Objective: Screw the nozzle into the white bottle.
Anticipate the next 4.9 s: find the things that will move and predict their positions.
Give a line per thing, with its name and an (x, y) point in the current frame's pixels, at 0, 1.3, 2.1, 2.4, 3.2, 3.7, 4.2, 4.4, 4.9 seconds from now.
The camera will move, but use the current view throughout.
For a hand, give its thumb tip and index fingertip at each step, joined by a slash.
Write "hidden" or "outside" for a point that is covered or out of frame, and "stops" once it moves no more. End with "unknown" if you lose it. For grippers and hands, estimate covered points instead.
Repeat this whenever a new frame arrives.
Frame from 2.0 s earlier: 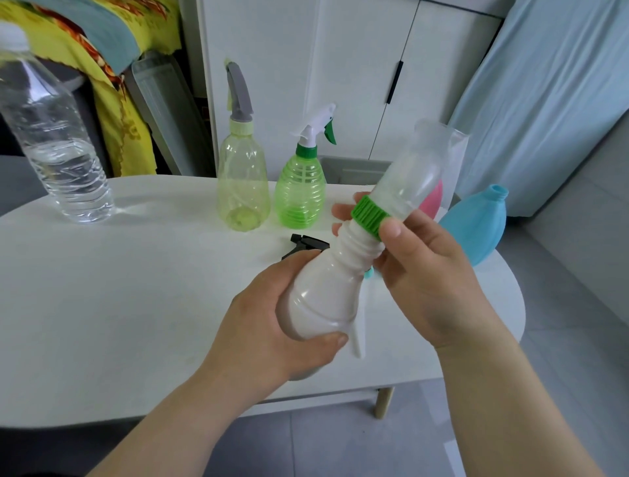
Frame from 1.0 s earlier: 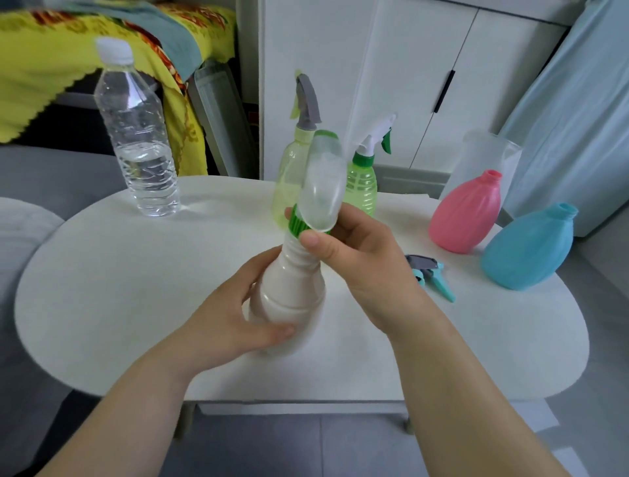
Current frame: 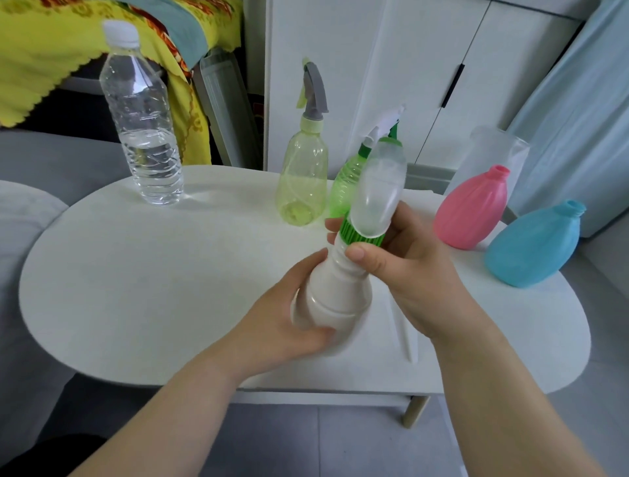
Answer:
white plastic bottle: (337, 293) (336, 290) (337, 289) (335, 289) (335, 288) (344, 295) (360, 304) (371, 314) (372, 327)
clear and green spray nozzle: (376, 192) (381, 187) (389, 191) (389, 193) (387, 193) (437, 202) (474, 210) (493, 207) (454, 195)
left hand: (342, 335)/(339, 254) (348, 326)/(332, 263) (349, 330)/(334, 261) (352, 329)/(333, 262) (346, 326)/(333, 260) (358, 360)/(343, 269) (371, 373)/(361, 280) (378, 383)/(372, 284) (380, 396)/(376, 292)
right hand: (340, 254)/(344, 222) (341, 242)/(353, 208) (357, 236)/(354, 211) (345, 243)/(357, 205) (339, 242)/(365, 203) (374, 230)/(379, 207) (391, 224)/(399, 225) (398, 226)/(415, 241) (401, 280)/(385, 263)

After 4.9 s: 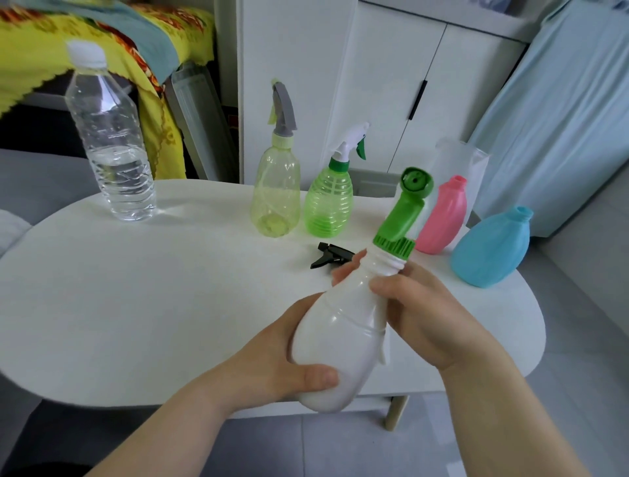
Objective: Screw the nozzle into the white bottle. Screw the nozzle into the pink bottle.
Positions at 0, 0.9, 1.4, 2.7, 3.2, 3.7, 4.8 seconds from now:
white plastic bottle: (343, 332) (380, 210) (374, 212) (384, 205) stops
clear and green spray nozzle: (405, 209) (420, 132) (408, 132) stops
black spray nozzle: (333, 256) (333, 256) (333, 256) (335, 253) (336, 240) (491, 258) (551, 279)
left hand: (348, 398)/(345, 299) (277, 298)/(271, 265) (277, 296)/(272, 266) (277, 299)/(270, 270) (276, 296)/(271, 270) (272, 305)/(276, 293) (465, 230)/(429, 193)
right hand: (366, 287)/(350, 272) (384, 161)/(410, 160) (371, 188)/(390, 180) (338, 261)/(359, 263) (334, 253)/(344, 249) (460, 271)/(451, 262) (513, 288)/(517, 290)

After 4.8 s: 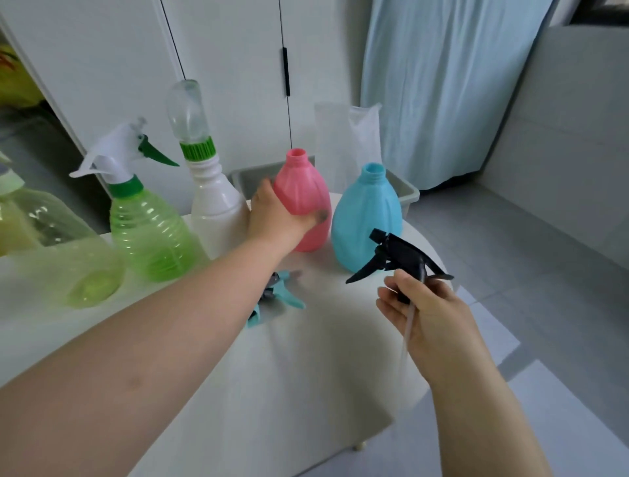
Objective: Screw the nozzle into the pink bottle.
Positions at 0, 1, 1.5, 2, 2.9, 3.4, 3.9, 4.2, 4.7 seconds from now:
pink plastic bottle: (302, 199) (276, 204) (47, 409) (27, 417) (33, 410) (28, 408) (23, 407) (26, 409) (20, 412)
black spray nozzle: (400, 259) (405, 216) (251, 218) outside outside outside outside outside outside
left hand: (330, 211)/(279, 177) (308, 233)/(234, 160) outside outside (95, 465)/outside (69, 476)/outside (88, 463)/outside (78, 466)/outside (72, 466)/outside
right hand: (392, 270)/(395, 272) (423, 247)/(399, 231) (291, 222)/(265, 202) (121, 173)/(109, 169) outside outside outside outside outside

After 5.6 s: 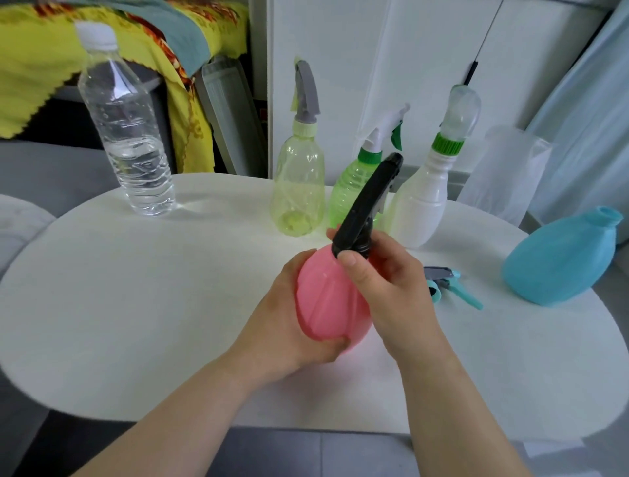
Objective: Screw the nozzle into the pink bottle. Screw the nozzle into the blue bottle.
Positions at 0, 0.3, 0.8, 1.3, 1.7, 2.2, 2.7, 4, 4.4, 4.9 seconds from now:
pink plastic bottle: (332, 298) (337, 298) (347, 300) (351, 311) (384, 304) (494, 216) (472, 222) (479, 218) stops
black spray nozzle: (366, 208) (409, 222) (445, 235) (452, 246) (498, 233) (566, 126) (518, 147) stops
gray and teal spray nozzle: (444, 282) (444, 282) (444, 282) (444, 282) (444, 282) (444, 282) (444, 282) (432, 277) outside outside
left hand: (360, 351)/(332, 251) (348, 369)/(327, 257) (361, 362)/(334, 262) (357, 381)/(343, 270) (369, 371)/(346, 269) (333, 326)/(317, 276) (332, 330)/(317, 273) (332, 313)/(320, 270) (323, 322)/(319, 291) (585, 269)/(570, 222)
right hand: (336, 255)/(332, 229) (356, 266)/(361, 238) (370, 253)/(366, 254) (367, 260)/(372, 269) (416, 238)/(425, 242) (513, 162)/(521, 151) (476, 176)/(492, 161) (412, 287)/(426, 280) (547, 294)/(538, 295) outside

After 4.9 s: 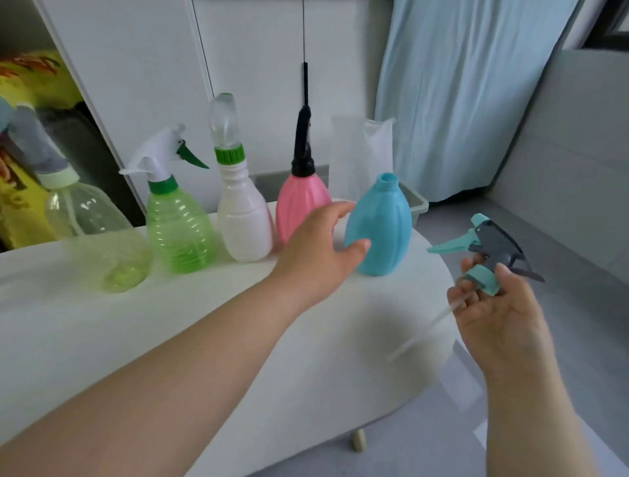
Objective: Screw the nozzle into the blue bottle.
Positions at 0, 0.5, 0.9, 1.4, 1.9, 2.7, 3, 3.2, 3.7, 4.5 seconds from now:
blue plastic bottle: (379, 226) (386, 222) (366, 226) (202, 323) (170, 356) (154, 362) (170, 358) (168, 359) (145, 366) (141, 369)
gray and teal spray nozzle: (489, 252) (478, 253) (506, 244) (418, 189) (258, 182) outside outside outside (47, 284) (27, 320)
left hand: (369, 237)/(353, 196) (416, 238)/(360, 178) (390, 245)/(352, 191) (224, 368)/(164, 275) (185, 416)/(128, 317) (160, 420)/(104, 325) (169, 412)/(128, 302) (176, 405)/(130, 305) (152, 422)/(109, 322) (131, 436)/(124, 323)
right hand: (489, 262)/(477, 256) (477, 264)/(464, 259) (506, 256)/(492, 248) (443, 197)/(419, 190) (308, 202)/(294, 190) (94, 331)/(81, 291) (90, 330)/(75, 295) (75, 330)/(66, 313) (95, 323)/(97, 301) (92, 338)/(92, 285)

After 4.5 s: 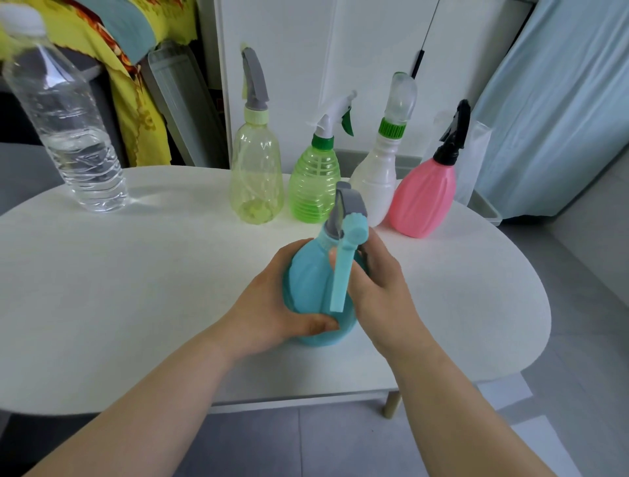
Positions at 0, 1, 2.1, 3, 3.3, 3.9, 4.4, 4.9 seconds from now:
blue plastic bottle: (314, 287) (322, 289) (331, 302) (344, 291) (348, 288) (350, 272) (439, 259) (486, 249)
gray and teal spray nozzle: (347, 224) (349, 198) (374, 202) (441, 236) (466, 231) (473, 225) (547, 198) (540, 177)
left hand: (340, 329)/(325, 248) (337, 338)/(318, 260) (333, 347)/(333, 269) (360, 346)/(334, 246) (355, 352)/(343, 252) (367, 327)/(334, 251) (309, 291)/(297, 252) (313, 284)/(303, 254)
right hand: (328, 251)/(323, 212) (331, 248)/(337, 229) (337, 247)/(325, 220) (356, 238)/(353, 237) (369, 240)/(365, 242) (383, 210)/(408, 207) (472, 215)/(485, 205) (490, 210)/(496, 185)

